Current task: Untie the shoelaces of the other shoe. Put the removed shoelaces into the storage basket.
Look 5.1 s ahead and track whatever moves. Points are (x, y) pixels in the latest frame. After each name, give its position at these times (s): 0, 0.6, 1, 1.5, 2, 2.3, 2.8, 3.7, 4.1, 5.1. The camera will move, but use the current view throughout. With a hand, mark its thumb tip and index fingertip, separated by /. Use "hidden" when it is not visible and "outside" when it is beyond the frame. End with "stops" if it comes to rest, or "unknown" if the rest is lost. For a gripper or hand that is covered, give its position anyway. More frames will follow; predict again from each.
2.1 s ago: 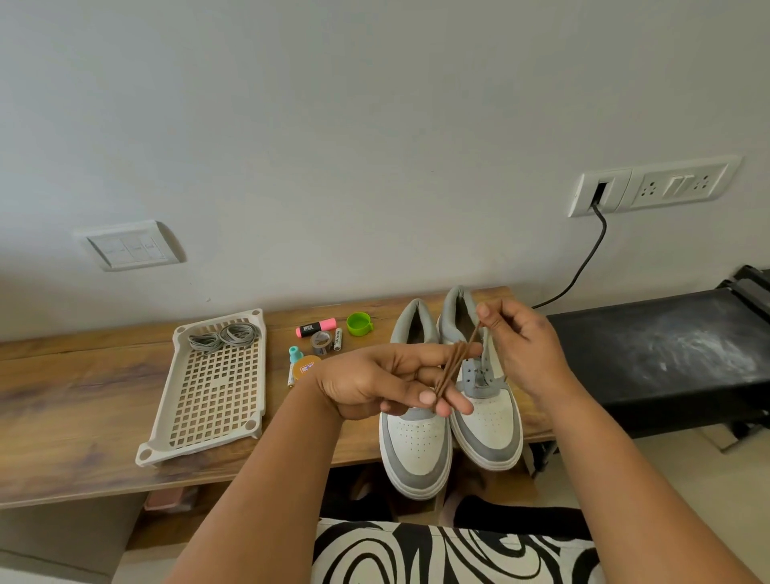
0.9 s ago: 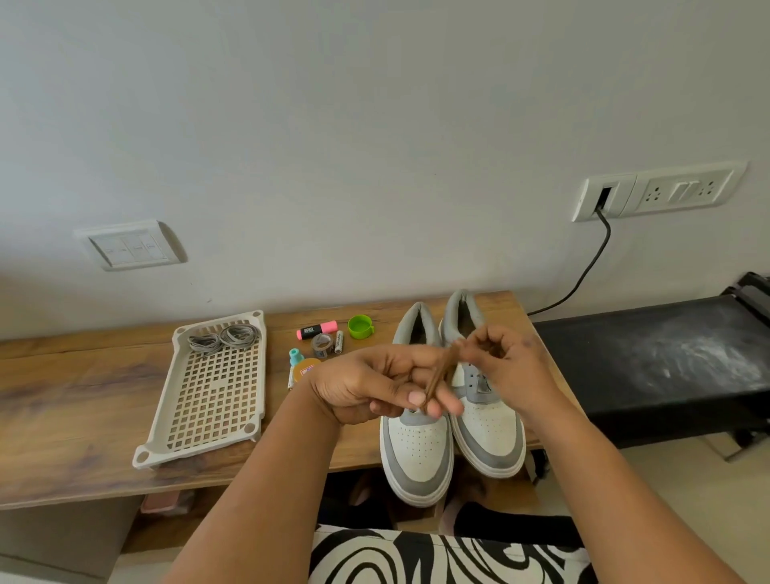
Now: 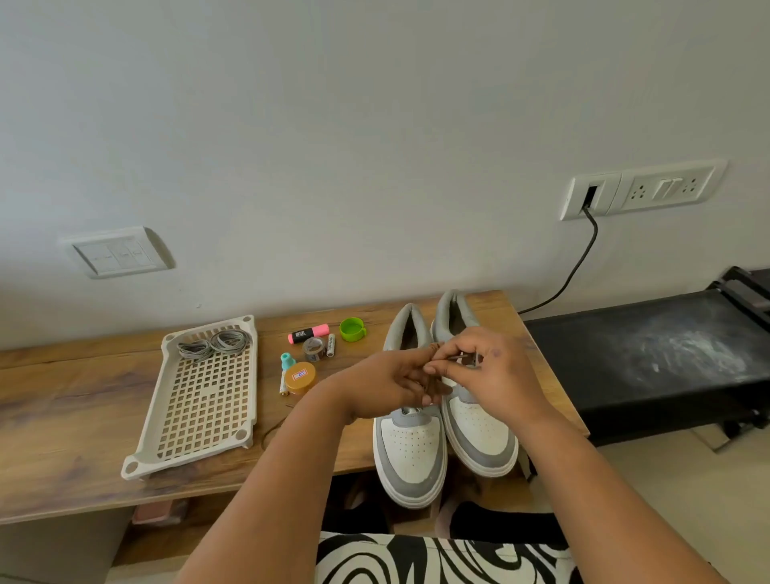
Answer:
brown shoelace: (436, 365) (438, 377) (429, 377) (427, 359) (437, 354) (424, 351) (189, 380) (173, 448) (177, 442) (167, 451)
left hand: (422, 401)/(450, 358) (429, 393)/(463, 365) (433, 371)/(462, 379) (425, 349)/(452, 354) (423, 351)/(427, 352) (411, 361)/(408, 353) (187, 386)/(177, 378) (166, 443)/(156, 433) (171, 438)/(166, 432) (185, 408)/(186, 403)
right hand: (426, 366)/(431, 362) (453, 353)/(451, 349) (446, 361)/(433, 357) (446, 348)/(429, 333) (453, 338)/(446, 328) (445, 337)/(444, 323) (212, 375)/(214, 354) (200, 438)/(198, 433) (203, 440)/(197, 436) (304, 391)/(303, 377)

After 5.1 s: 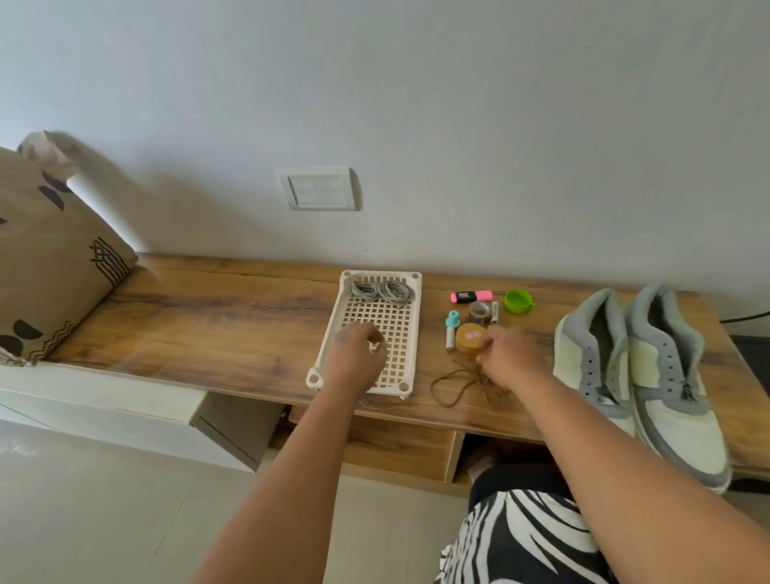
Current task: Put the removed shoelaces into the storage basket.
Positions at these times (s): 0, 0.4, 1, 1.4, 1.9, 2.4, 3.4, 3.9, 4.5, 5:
brown shoelace: (472, 383) (484, 409) outside (731, 386) outside outside (741, 357) outside outside (746, 345)
left hand: (382, 341)/(380, 337) (463, 351)/(464, 349) (688, 355)/(706, 388) (664, 349)/(687, 366) (679, 350)/(702, 365) (736, 388)/(761, 401) (640, 352)/(657, 298) (691, 414)/(720, 367) (694, 380)/(715, 332) (648, 351)/(688, 289)
right hand: (484, 352)/(481, 338) (504, 412)/(502, 415) (767, 377)/(769, 359) (673, 364)/(650, 344) (716, 368)/(714, 322) (707, 340)/(687, 331) (687, 351)/(678, 366) (727, 337)/(717, 352) (707, 331)/(691, 344) (676, 357)/(672, 371)

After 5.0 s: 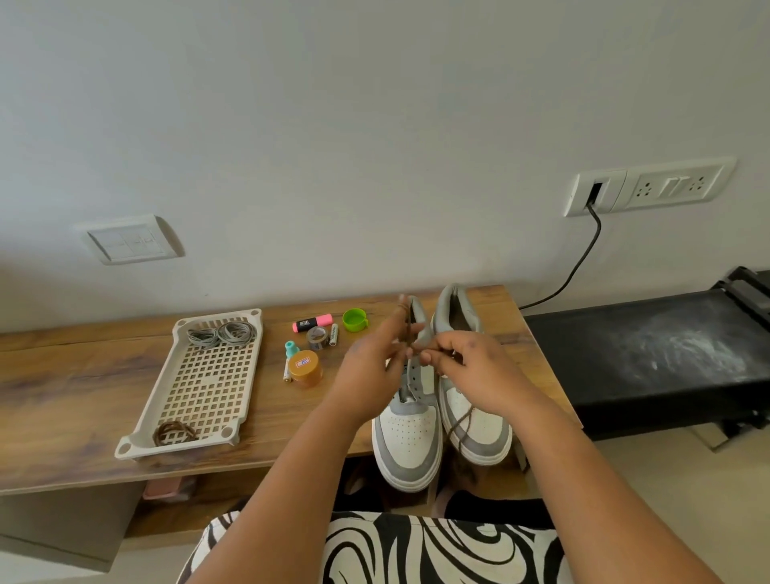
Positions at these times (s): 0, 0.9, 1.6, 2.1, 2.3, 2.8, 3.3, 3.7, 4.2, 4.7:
brown shoelace: (411, 337) (437, 377) (387, 324) (433, 368) (437, 381) (380, 305) (427, 345) (431, 373) (375, 312) (376, 319)
left hand: (405, 350)/(413, 293) (420, 404)/(457, 360) (388, 342)/(380, 287) (417, 393)/(441, 347) (421, 402)/(455, 359) (386, 321)/(384, 280) (412, 372)/(425, 324) (426, 374)/(455, 353) (381, 325)/(377, 288) (394, 340)/(378, 286)
right hand: (420, 352)/(424, 364) (441, 324)/(441, 344) (401, 350)/(396, 367) (447, 327)/(449, 353) (449, 319)/(450, 347) (409, 338)/(415, 366) (437, 327)/(438, 346) (453, 312)/(455, 335) (410, 346)/(411, 363) (413, 353)/(412, 368)

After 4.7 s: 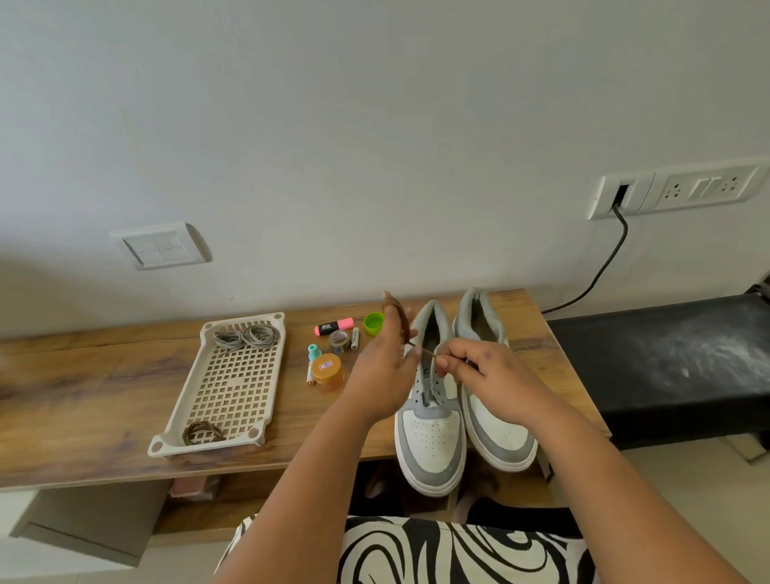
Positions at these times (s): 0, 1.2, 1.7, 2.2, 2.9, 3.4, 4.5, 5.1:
brown shoelace: (402, 323) (440, 353) (436, 344) (394, 351) (217, 404) (233, 424) stops
left hand: (419, 344)/(403, 290) (436, 340)/(460, 350) (431, 336)/(458, 341) (384, 335)/(390, 342) (165, 400)/(159, 405) (173, 423)/(160, 415) (175, 397)/(167, 389) (173, 393)/(182, 392)
right hand: (439, 357)/(438, 371) (451, 351)/(438, 350) (443, 350)/(429, 350) (407, 344)/(402, 344) (223, 394)/(234, 391) (245, 397)/(248, 406) (226, 406)/(227, 383) (248, 365)/(253, 349)

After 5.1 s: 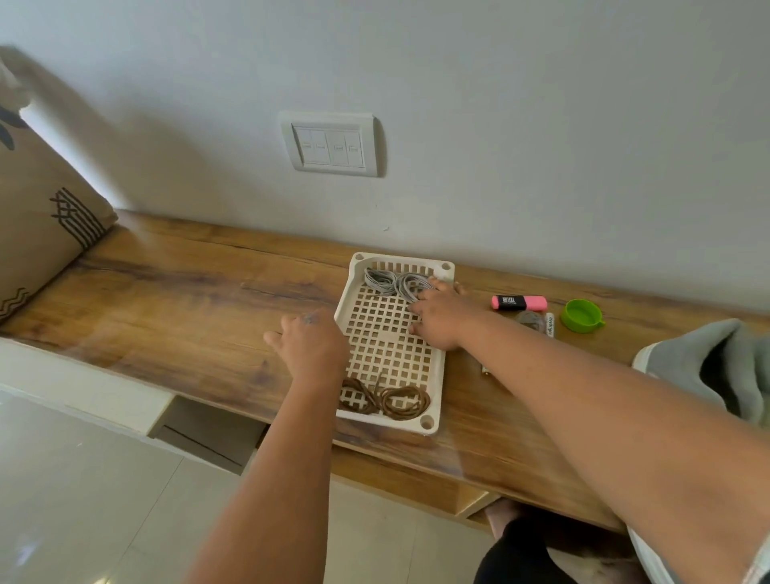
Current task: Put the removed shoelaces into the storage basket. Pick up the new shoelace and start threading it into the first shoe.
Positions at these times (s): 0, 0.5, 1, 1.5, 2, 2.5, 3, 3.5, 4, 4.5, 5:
grey shoelace: (414, 287) (457, 266) outside outside outside outside outside outside outside outside outside
left hand: (321, 333)/(328, 334) (379, 302)/(361, 291) outside outside outside outside outside outside outside (666, 367)/(648, 398) (677, 316)/(713, 343)
right hand: (409, 324)/(410, 302) (462, 282)/(456, 275) outside outside outside outside outside outside outside outside outside

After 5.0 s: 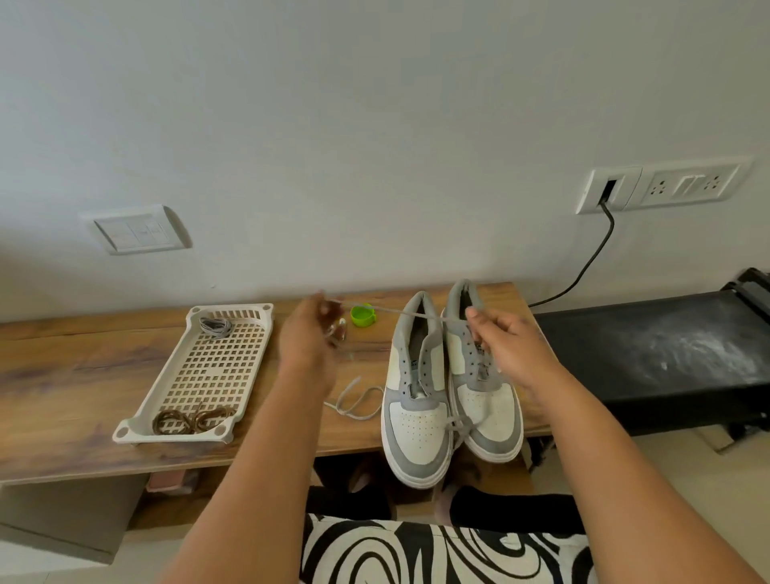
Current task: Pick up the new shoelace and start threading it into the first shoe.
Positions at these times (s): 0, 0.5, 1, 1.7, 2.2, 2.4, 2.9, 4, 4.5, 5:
grey shoelace: (409, 313) (434, 334) (424, 337) (332, 390) (329, 387) (327, 386) (318, 405) (327, 404) stops
left hand: (326, 297)/(337, 306) (424, 319)/(430, 348) (413, 332)/(416, 334) (426, 338)/(427, 334) (420, 343)/(421, 359) (421, 351)/(424, 360) (399, 361)/(397, 364) (419, 384)/(421, 386) stops
right hand: (467, 307)/(472, 341) (440, 323)/(440, 346) (432, 333)/(428, 347) (429, 352)/(436, 349) (434, 354)/(437, 345) (428, 356)/(426, 346) (416, 381)/(431, 377) (429, 382)/(434, 371) (431, 401)/(432, 377) (459, 393)/(455, 391)

